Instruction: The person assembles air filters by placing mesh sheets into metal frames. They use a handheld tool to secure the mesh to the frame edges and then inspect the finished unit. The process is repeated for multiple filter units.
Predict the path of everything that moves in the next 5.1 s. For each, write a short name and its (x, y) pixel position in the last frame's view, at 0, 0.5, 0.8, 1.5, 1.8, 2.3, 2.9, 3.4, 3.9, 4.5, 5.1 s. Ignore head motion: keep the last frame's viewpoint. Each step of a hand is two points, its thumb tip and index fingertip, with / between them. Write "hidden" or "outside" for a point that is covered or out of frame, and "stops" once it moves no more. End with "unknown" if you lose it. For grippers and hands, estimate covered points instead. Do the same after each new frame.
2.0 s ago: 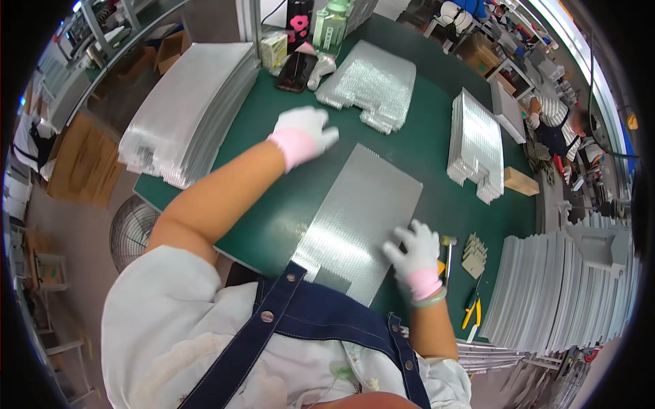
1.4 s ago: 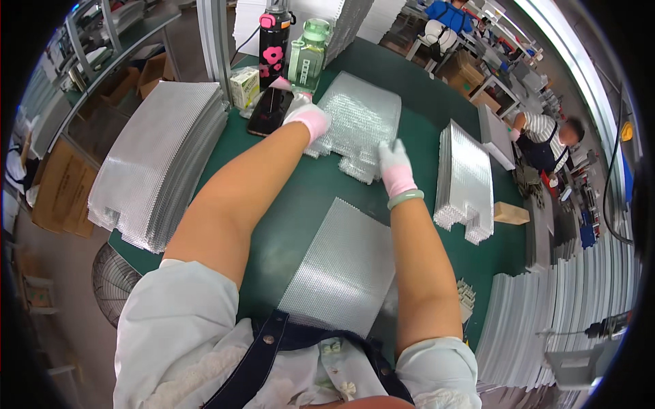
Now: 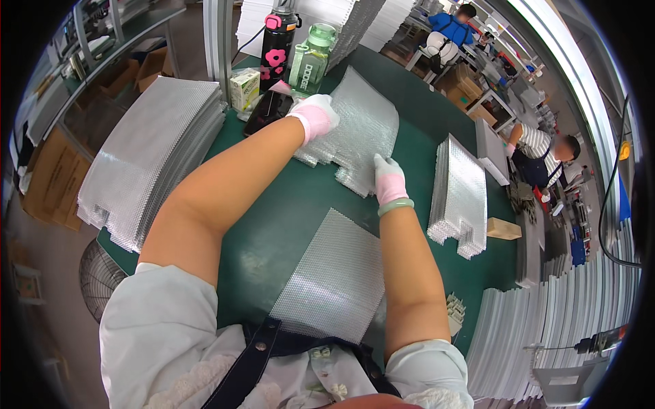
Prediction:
notched silver mesh sheet: (356, 125) (367, 111) (370, 110) (470, 106) (495, 120) (358, 297) (241, 239) (256, 211) (227, 208) (225, 277) (300, 343)
left hand: (330, 115)/(327, 105) (346, 109)/(347, 79) (338, 105)/(348, 99) (335, 152)/(337, 132) (365, 141)/(362, 120) (308, 264)/(338, 220) (200, 207)/(194, 169) (199, 189)/(199, 176) (163, 190)/(171, 169) (153, 238)/(183, 219) (186, 256)/(220, 228)
right hand: (376, 155)/(388, 158) (383, 139)/(392, 134) (360, 152)/(381, 146) (484, 143)/(478, 143) (483, 176)/(490, 163) (433, 337)/(462, 307) (263, 286)/(311, 261) (260, 263)/(301, 243) (274, 259)/(298, 234) (299, 298)/(337, 261) (394, 372)/(436, 340)

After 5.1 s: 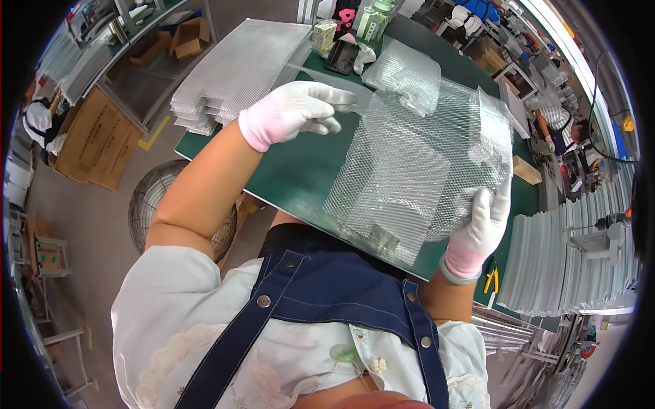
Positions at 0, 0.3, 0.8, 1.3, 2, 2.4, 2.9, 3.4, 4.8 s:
notched silver mesh sheet: (420, 164) (438, 161) (487, 201) (455, 214) (448, 207) (434, 199) (433, 202) (408, 195) (405, 196)
notched silver mesh sheet: (333, 87) (363, 92) (333, 138) (335, 131) (323, 127) stops
left hand: (329, 110)/(350, 100) (356, 95)/(372, 104) (309, 120)/(317, 119) (299, 122)/(304, 119) (420, 179)/(407, 183) (403, 180)/(402, 181) (401, 194)/(395, 172) (387, 192)/(380, 162) (387, 193)/(380, 164)
right hand: (479, 193)/(499, 168) (483, 213)/(504, 187) (506, 241)/(519, 228) (484, 250)/(488, 237) (477, 246)/(490, 232) (462, 243)/(479, 228) (459, 237)/(480, 225) (427, 218)/(447, 213) (426, 219)/(446, 214)

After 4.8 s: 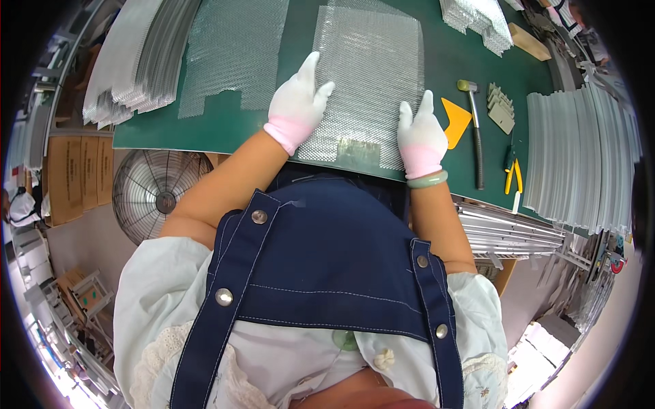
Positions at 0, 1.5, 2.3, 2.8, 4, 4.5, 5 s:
notched silver mesh sheet: (366, 84) (370, 83) (379, 96) (379, 96) (379, 96) hidden hidden
shiny notched mesh sheet: (478, 15) (478, 15) (478, 15) outside (435, 52) (401, 97) (372, 92)
left hand: (333, 86)/(313, 55) (335, 83)/(321, 61) (362, 81)/(344, 54) (362, 85)/(347, 51) (457, 66)/(455, 30) (350, 94)/(312, 63) (342, 90)/(309, 74)
right hand: (403, 106)/(431, 96) (406, 105)/(431, 98) (384, 116)/(411, 83) outside (464, 121)/(447, 82) (430, 130)/(457, 110) (407, 112)/(428, 96)

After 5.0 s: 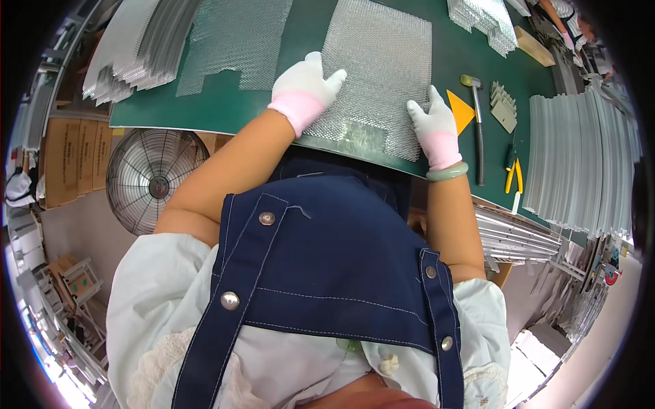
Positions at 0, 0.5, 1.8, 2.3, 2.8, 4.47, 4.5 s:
shiny notched mesh sheet: (375, 77) (374, 76) (373, 70) (375, 78) (377, 94) (364, 103) (365, 102)
gray-green plastic latch: hidden hidden hidden (507, 110) (500, 151) (353, 172) (353, 172)
left hand: (345, 75)/(312, 58) (351, 81)/(317, 60) (340, 129)/(330, 116) (330, 163)/(329, 129) (318, 141)/(321, 158) (335, 164)/(334, 177) (335, 164)/(334, 177)
right hand: (409, 102)/(431, 88) (412, 105)/(434, 91) (381, 156)/(399, 128) (465, 105)/(472, 98) (491, 136)/(501, 130) (393, 168)/(372, 165) (393, 168)/(373, 165)

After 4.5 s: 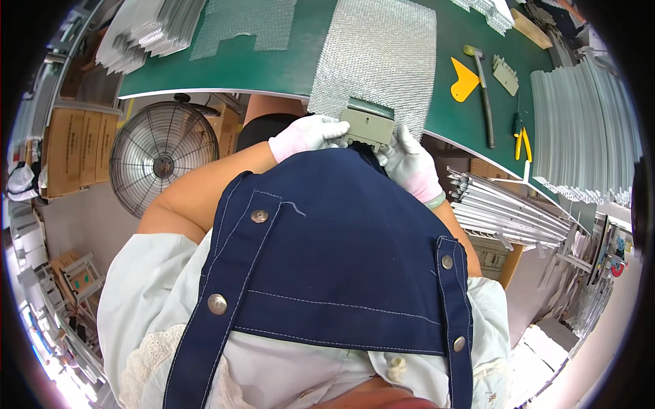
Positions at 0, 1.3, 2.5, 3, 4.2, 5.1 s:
shiny notched mesh sheet: (377, 59) (392, 54) stops
gray-green plastic latch: (367, 127) (382, 119) (388, 129) (386, 135) (392, 95) (392, 95)
left hand: (348, 124)/(347, 139) (387, 91)/(404, 67) (386, 104)/(405, 76) (385, 110)/(403, 87) (387, 112)/(415, 89) outside
right hand: (406, 126)/(385, 124) (384, 121)/(369, 129) (393, 124)/(376, 130) (386, 136)/(375, 139) (459, 211)/(455, 222) (530, 216)/(516, 197)

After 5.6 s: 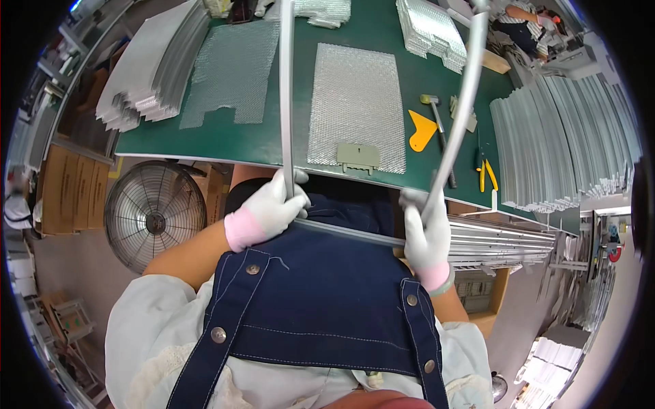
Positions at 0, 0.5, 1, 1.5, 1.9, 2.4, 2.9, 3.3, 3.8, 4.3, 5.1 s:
shiny notched mesh sheet: (357, 102) (357, 102) (346, 126) (341, 136) (341, 140) (348, 144) (349, 142) (344, 141) (331, 142) (344, 129) (342, 136)
gray-green plastic latch: (358, 155) (358, 155) (341, 186) (331, 192) (329, 193) (334, 198) (334, 197) (331, 194) (322, 194) (343, 180) (342, 186)
bendable aluminum frame strip: (348, 233) (333, 220) (332, 219) (320, 227) (322, 226) (327, 226) (327, 223) (326, 221) (320, 223) (338, 209) (337, 214)
left hand: (303, 197)/(304, 176) (297, 176)/(282, 178) (296, 180)/(296, 186) (281, 188)/(281, 189) (282, 189)/(285, 189) (286, 193)/(290, 191) (290, 186)/(292, 182) (283, 174)/(289, 170) (272, 175)/(279, 171) (300, 173)/(302, 177) (300, 180)/(305, 177)
right hand: (414, 208)/(429, 174) (384, 185)/(399, 168) (382, 196)/(391, 190) (377, 210)/(376, 215) (378, 214)/(376, 215) (383, 221)/(376, 215) (375, 215)/(373, 205) (376, 211)/(375, 200) (373, 207)/(370, 203) (391, 190)/(384, 192) (391, 193)/(386, 198)

